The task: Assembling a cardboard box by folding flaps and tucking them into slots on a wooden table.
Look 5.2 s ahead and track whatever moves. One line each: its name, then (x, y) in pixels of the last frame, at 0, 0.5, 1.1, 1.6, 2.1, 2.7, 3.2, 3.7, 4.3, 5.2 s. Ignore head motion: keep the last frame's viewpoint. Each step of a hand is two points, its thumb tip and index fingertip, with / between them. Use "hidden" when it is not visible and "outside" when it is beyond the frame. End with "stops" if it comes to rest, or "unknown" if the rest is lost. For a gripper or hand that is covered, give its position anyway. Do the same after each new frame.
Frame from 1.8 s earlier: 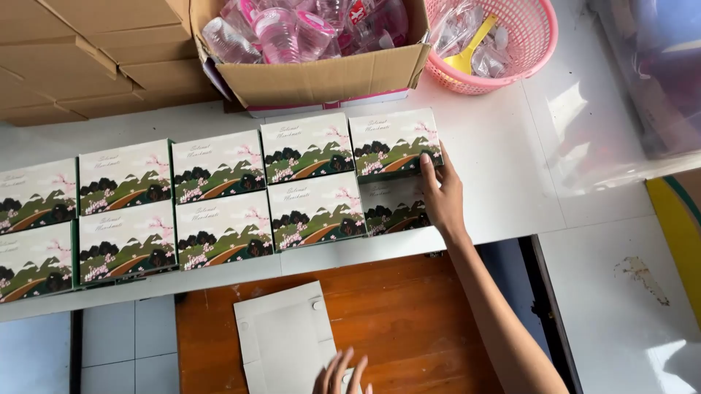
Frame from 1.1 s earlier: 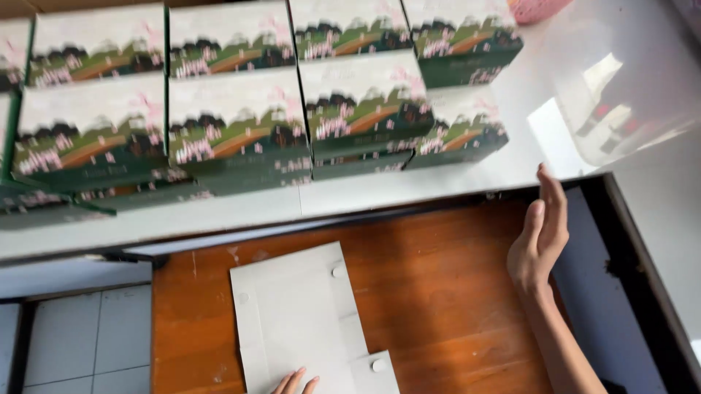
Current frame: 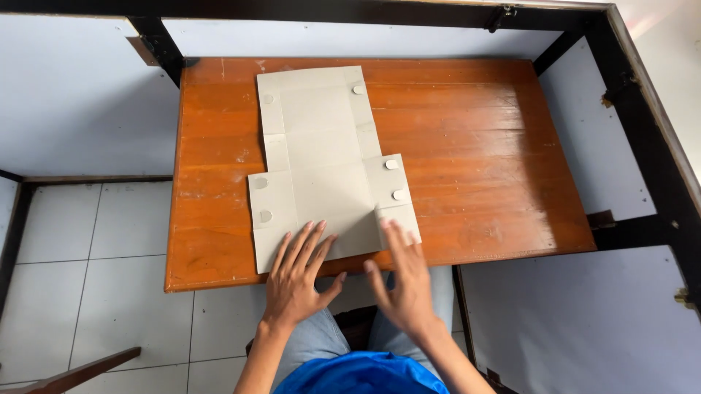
die-cut cardboard box blank: (326, 170) (327, 168) (333, 170) (342, 168) (343, 168) (344, 169) (340, 169) (336, 171) stops
left hand: (346, 273)/(335, 232) (350, 270)/(348, 233) (345, 268)/(345, 235) (287, 256)/(288, 234) (282, 269)/(256, 242) (343, 268)/(307, 219) (346, 287)/(311, 233) (294, 206)/(298, 194) (305, 200)/(310, 191) (307, 201)/(312, 187)
right hand: (369, 263)/(385, 224) (342, 254)/(358, 212) (353, 294)/(369, 246) (316, 301)/(329, 251) (292, 295)/(300, 248) (332, 299)/(337, 258) (334, 299)/(339, 259) (418, 239)/(416, 229) (406, 210)/(411, 180) (365, 187)/(358, 161)

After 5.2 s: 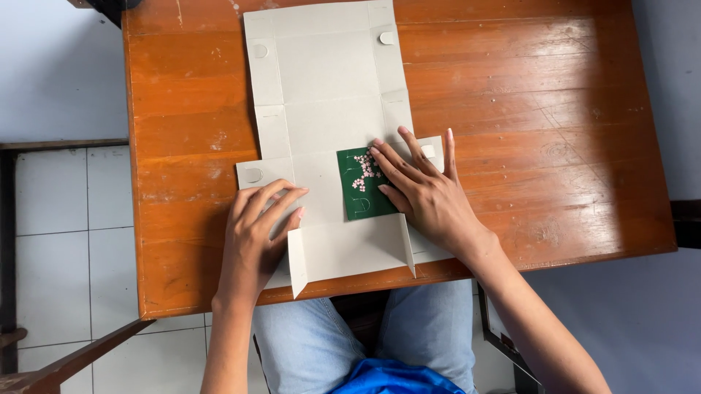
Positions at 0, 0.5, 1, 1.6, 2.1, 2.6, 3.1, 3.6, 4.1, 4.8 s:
die-cut cardboard box blank: (334, 148) (334, 150) (331, 152) (330, 157) (328, 159) (328, 152) (330, 156) (333, 154) (336, 152) (328, 134)
left hand: (303, 210)/(309, 190) (300, 211)/(306, 192) (245, 223)/(230, 200) (254, 231)/(245, 205) (265, 213)/(284, 184) (297, 206)/(303, 177) (253, 215)/(336, 190) (256, 247)/(261, 215) (308, 289)/(279, 215) (315, 223)/(308, 175)
right hand: (380, 186)/(370, 150) (376, 195)/(370, 155) (469, 281)/(466, 228) (324, 292)/(310, 249) (315, 281)/(310, 239) (321, 298)/(316, 257) (454, 289)/(430, 295) (435, 215)/(415, 194) (415, 271)/(428, 192) (412, 203)/(416, 166)

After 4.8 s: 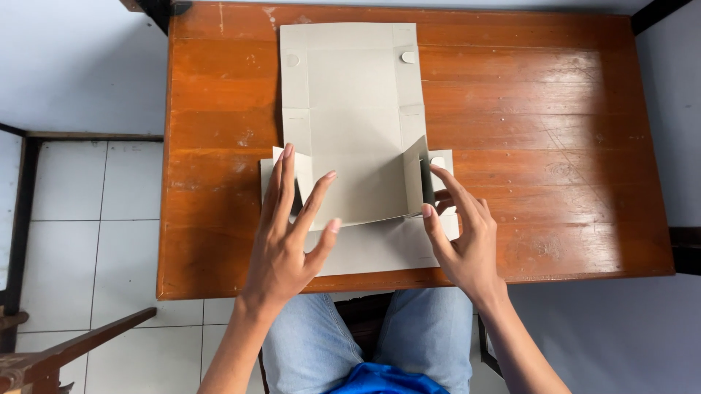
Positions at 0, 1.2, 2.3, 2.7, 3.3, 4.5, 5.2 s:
die-cut cardboard box blank: (354, 137) (377, 125) (381, 123) (381, 123) (382, 122) (376, 123) (368, 126)
left hand: (336, 218)/(333, 173) (386, 205)/(424, 190) (382, 213)/(418, 197) (381, 213)/(424, 197) (393, 211)/(430, 198) (395, 205)/(426, 196) (387, 211)/(423, 197)
right hand: (426, 207)/(431, 173) (436, 194)/(432, 211) (434, 192)/(433, 213) (434, 192)/(434, 212) (432, 193)/(434, 213) (436, 206)/(435, 201) (430, 215)/(424, 202)

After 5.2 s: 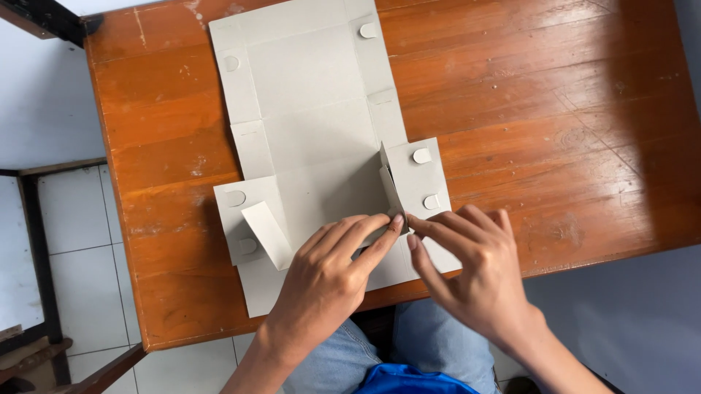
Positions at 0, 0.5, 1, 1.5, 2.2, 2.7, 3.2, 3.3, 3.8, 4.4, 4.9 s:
die-cut cardboard box blank: (320, 142) (307, 150) (293, 168) (276, 177) (279, 170) (270, 167) (259, 166) (258, 166) (266, 165) (280, 161) (306, 148)
left hand: (361, 239)/(399, 219) (315, 273)/(331, 252) (233, 294)/(222, 266) (207, 284)/(199, 259) (241, 260)/(251, 254) (243, 252)/(266, 250) (259, 250)/(269, 260) (256, 252)/(263, 261) (270, 262)/(266, 265) (272, 251)/(268, 267) (275, 238)/(262, 270)
right hand: (410, 239)/(402, 221) (407, 206)/(450, 229) (385, 205)/(422, 196) (273, 293)/(245, 262) (293, 285)/(262, 257) (275, 263)/(259, 246) (268, 247)/(251, 244) (270, 253)/(250, 242) (290, 251)/(240, 173) (292, 238)/(242, 164) (433, 144)/(425, 119)

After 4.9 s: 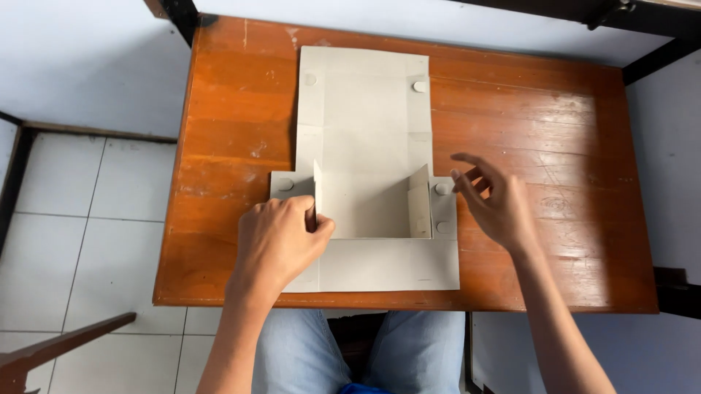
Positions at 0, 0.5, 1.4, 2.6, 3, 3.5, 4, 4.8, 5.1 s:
left hand: (318, 217)/(303, 240) (304, 153)/(292, 164) (335, 149)/(342, 145) (299, 122)/(298, 118) (307, 113)/(301, 118) (301, 124)/(296, 102) (328, 103)/(337, 93) (331, 114)/(333, 97) (328, 113)/(330, 94)
right hand: (456, 177)/(452, 158) (436, 170)/(435, 157) (430, 178)/(396, 157) (450, 121)/(444, 118) (431, 120)/(435, 114) (419, 115)/(407, 98) (408, 104)/(397, 109) (402, 116)/(396, 87) (403, 112)/(404, 76)

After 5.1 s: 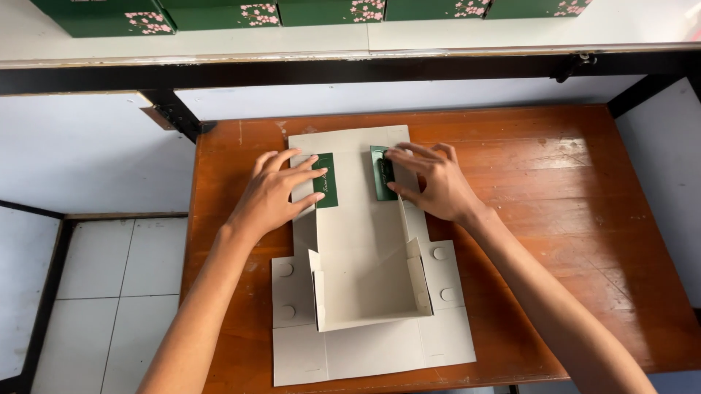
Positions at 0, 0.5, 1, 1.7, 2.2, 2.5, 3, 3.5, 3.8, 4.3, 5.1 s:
die-cut cardboard box blank: (359, 232) (360, 231) (364, 229) (361, 227) (361, 225) (358, 227) (362, 233) (361, 238) (362, 242) (365, 265) (371, 267)
left hand: (321, 195)/(321, 176) (321, 197)/(324, 175) (321, 195)/(325, 171) (310, 154)/(306, 123) (319, 151)/(319, 128) (288, 201)/(297, 188) (321, 270)/(320, 224) (316, 276)/(312, 221) (328, 280)/(310, 214) (322, 269)/(309, 234) (423, 334)/(403, 255)
right hand: (391, 184)/(387, 151) (404, 140)/(407, 124) (386, 138)/(375, 137) (381, 136)/(375, 137) (383, 136)/(378, 134) (413, 160)/(418, 171) (398, 197)/(404, 211) (399, 200)/(406, 214) (397, 217)/(406, 222) (417, 251)/(422, 244) (429, 266)/(437, 264)

